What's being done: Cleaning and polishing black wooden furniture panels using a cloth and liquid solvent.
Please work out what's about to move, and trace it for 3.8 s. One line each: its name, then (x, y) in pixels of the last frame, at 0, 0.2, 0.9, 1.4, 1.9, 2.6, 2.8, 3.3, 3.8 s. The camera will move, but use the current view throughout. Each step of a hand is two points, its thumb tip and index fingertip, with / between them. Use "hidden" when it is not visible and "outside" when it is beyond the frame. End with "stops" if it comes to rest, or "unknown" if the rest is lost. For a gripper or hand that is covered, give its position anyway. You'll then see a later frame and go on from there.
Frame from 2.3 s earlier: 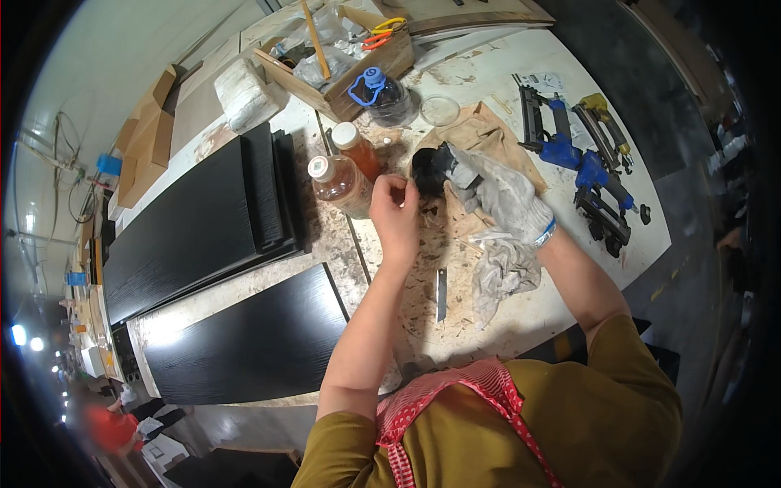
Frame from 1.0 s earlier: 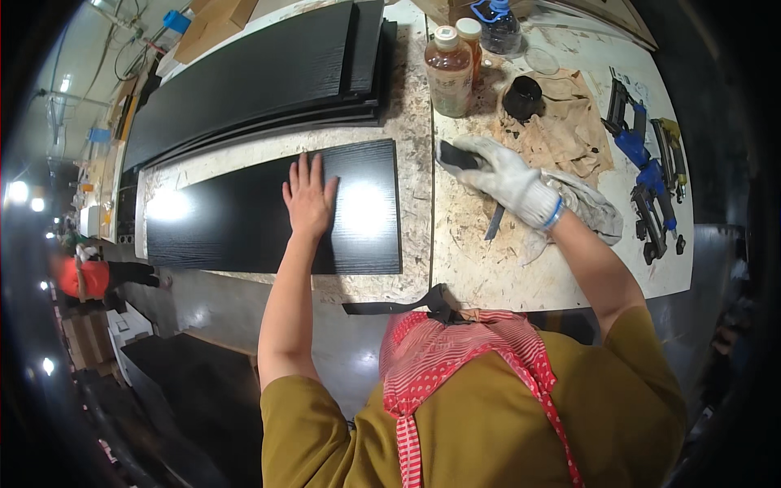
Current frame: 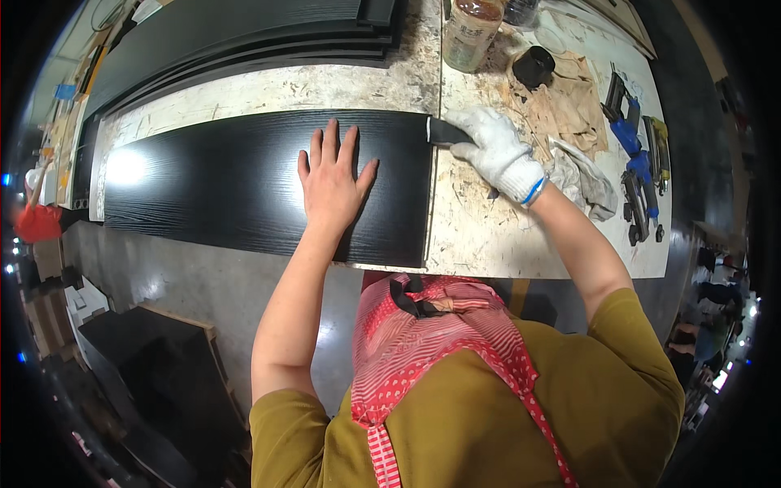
black wooden panel: (262, 181) (260, 180) (255, 169) (270, 158) (283, 162) stops
crumpled white rag: (581, 178) (581, 178) (581, 178) (581, 178) (587, 193) (298, 148) (348, 176) (421, 262) (469, 167)
small black sanding pad: (447, 132) (441, 181) (450, 282) (583, 255) (527, 364) (459, 287) (432, 306) (269, 195) (276, 195)
left hand: (372, 163)/(351, 129) (370, 161)/(350, 127) (221, 155)/(214, 129) (215, 158)/(214, 132) (558, 172)/(599, 183) (304, 129)/(311, 100) (329, 172)/(346, 152) (392, 259)/(417, 269) (459, 164)/(471, 155)
right hand: (459, 152)/(453, 119) (456, 198)/(449, 165) (437, 293)/(467, 266) (571, 268)/(571, 249) (526, 372)/(531, 358) (441, 303)/(466, 286) (397, 310)/(430, 297) (263, 219)/(278, 180) (267, 218)/(288, 179)

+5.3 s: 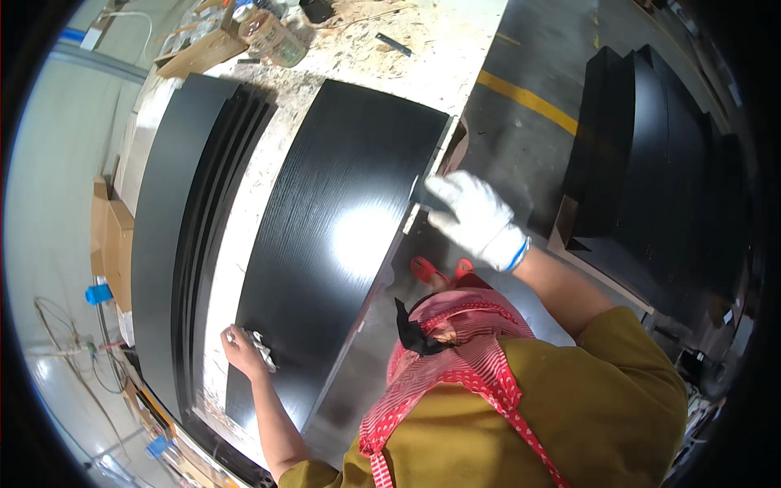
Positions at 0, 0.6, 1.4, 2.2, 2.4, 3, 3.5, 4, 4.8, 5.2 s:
black wooden panel: (320, 250) (313, 276) (307, 316) (319, 303) (316, 286) stops
crumpled white rag: (256, 349) (256, 344) (245, 423) (250, 425) (252, 421) (309, 442) (295, 429) (297, 431) (291, 442) (299, 439)
small black sanding pad: (427, 194) (380, 292) (333, 384) (300, 449) (298, 463) (260, 444) (265, 439) (212, 401) (231, 326) (282, 170)
left hand: (232, 326)/(235, 328) (231, 319)/(233, 323) (242, 393)/(238, 389) (244, 398)/(242, 387) (245, 396)/(237, 380) (294, 410)/(285, 401) (295, 408)/(287, 402) (298, 413)/(293, 407) (293, 417)/(288, 415) (283, 418)/(285, 421)
right hand: (438, 216)/(432, 182) (396, 297)/(383, 269) (343, 391)/(329, 378) (310, 454)/(297, 445) (307, 466)/(295, 456) (265, 440)/(255, 441) (262, 434)/(261, 435) (218, 407)/(208, 395) (235, 332)/(236, 319) (290, 173)/(297, 162)

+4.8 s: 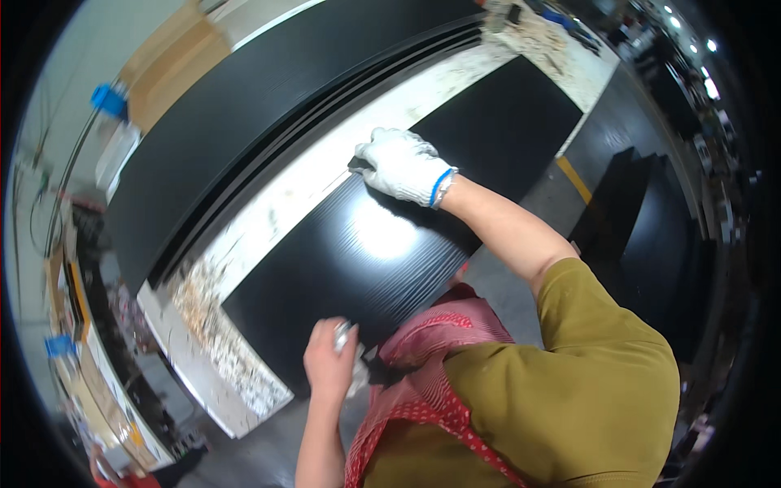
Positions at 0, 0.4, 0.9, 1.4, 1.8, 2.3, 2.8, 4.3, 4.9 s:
crumpled white rag: (353, 364) (339, 374) (357, 272) (502, 69) (313, 177) (191, 370) (284, 410) (541, 171) (614, 155)
small black sanding pad: (360, 163) (481, 79) (530, 48) (550, 71) hidden hidden hidden (528, 74) (513, 79)
left hand: (354, 330)/(343, 327) (319, 338)/(317, 344) (331, 238)/(317, 234) (513, 82)/(511, 73) (336, 182)/(323, 171) (200, 361)/(192, 368) (291, 406)/(282, 410) (537, 166)/(533, 165) (617, 135)/(614, 131)
right hand: (367, 168)/(369, 160) (490, 83)/(490, 83) (537, 46)/(529, 46) (550, 83)/(547, 69) (550, 75)/(542, 66) (554, 81)/(547, 69) (552, 79)/(544, 62) (535, 71)/(529, 80) (520, 76)/(520, 87)

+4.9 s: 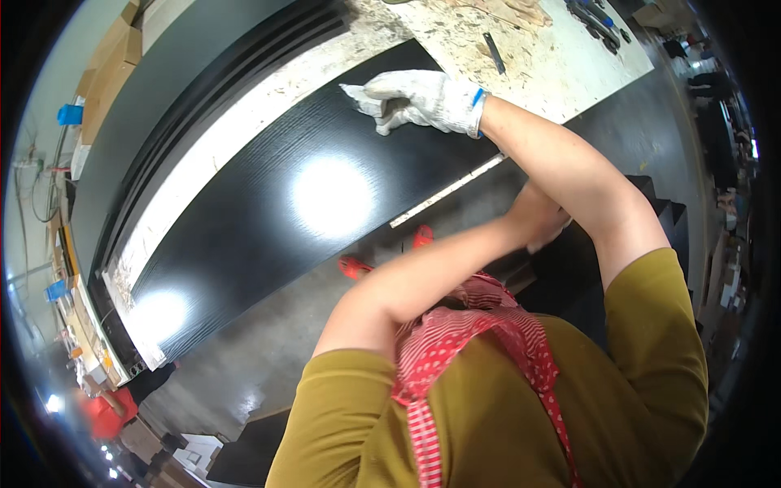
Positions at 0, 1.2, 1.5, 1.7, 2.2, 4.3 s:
black wooden panel: (293, 195) (267, 169) (270, 109) (285, 139) (302, 181) (302, 185)
crumpled white rag: (549, 232) (167, 273) (127, 206) (135, 251) (168, 208) (321, 138)
small black sanding pad: (356, 96) (590, 17) (534, 16) (609, 39) (496, 68) (472, 119)
left hand: (570, 202)/(570, 193) (172, 283)/(162, 264) (134, 231)/(124, 222) (140, 263)/(131, 254) (187, 201)/(185, 180) (327, 123)/(324, 100)
right hand: (371, 90)/(373, 105) (625, 55)/(576, 24) (580, 48)/(538, 23) (630, 84)/(594, 46) (514, 87)/(498, 74) (488, 130)/(474, 105)

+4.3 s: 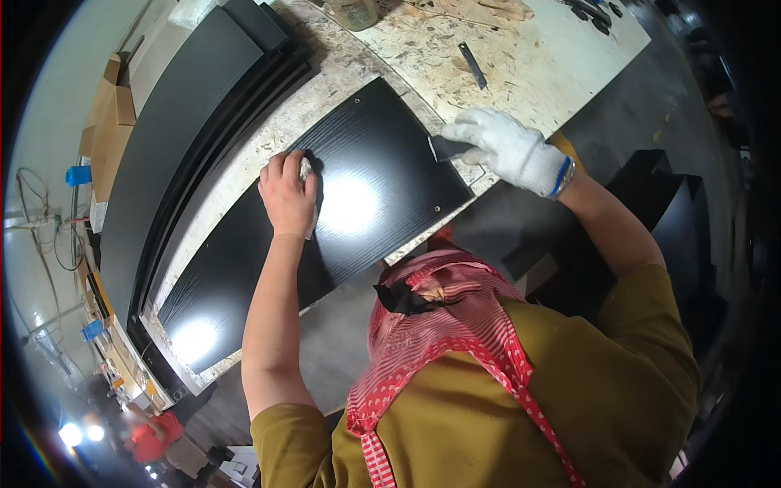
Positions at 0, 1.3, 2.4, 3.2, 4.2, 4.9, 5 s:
crumpled white rag: (307, 189) (187, 325) (188, 313) (186, 314) (226, 336) stops
small black sanding pad: (448, 148) (368, 276) (273, 332) (192, 382) (198, 371) (155, 305) (158, 313)
left hand: (310, 173)/(302, 151) (185, 301)/(180, 295) (195, 298)/(191, 285) (176, 305)/(180, 293) (223, 334)/(211, 316) (232, 342)/(224, 330) (234, 343)/(226, 329)
right hand: (465, 156)/(447, 131) (376, 287)/(383, 260) (274, 338)/(274, 328) (199, 389)/(198, 382) (199, 368)/(198, 368) (156, 312)/(153, 297) (158, 319)/(156, 303)

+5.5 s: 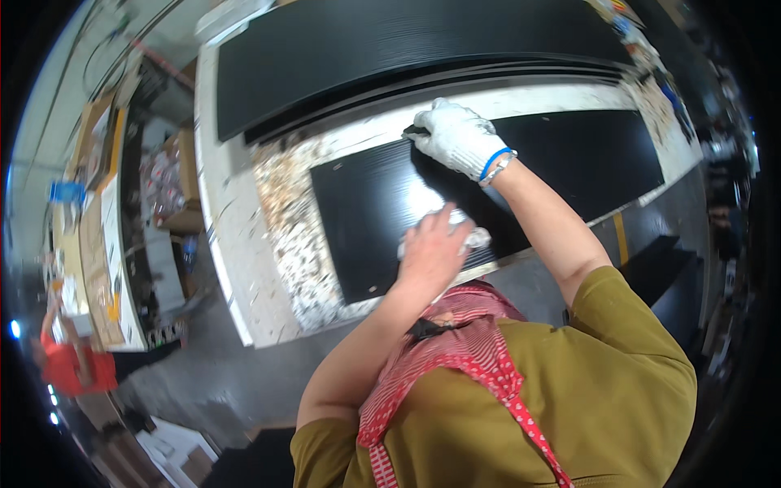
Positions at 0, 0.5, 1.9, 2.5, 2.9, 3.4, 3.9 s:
crumpled white rag: (454, 234) (428, 266) (284, 261) (324, 241) (325, 253) (298, 264) (408, 302)
small black sanding pad: (415, 132) (581, 109) hidden hidden hidden hidden hidden
left hand: (464, 251)/(466, 227) (430, 255)/(427, 229) (287, 255)/(268, 244) (328, 223)/(316, 230) (317, 236)/(310, 249) (301, 243)/(286, 244) (442, 276)/(437, 272)
right hand: (420, 135)/(430, 129) (588, 115)/(586, 113) (637, 129)/(631, 122) stops

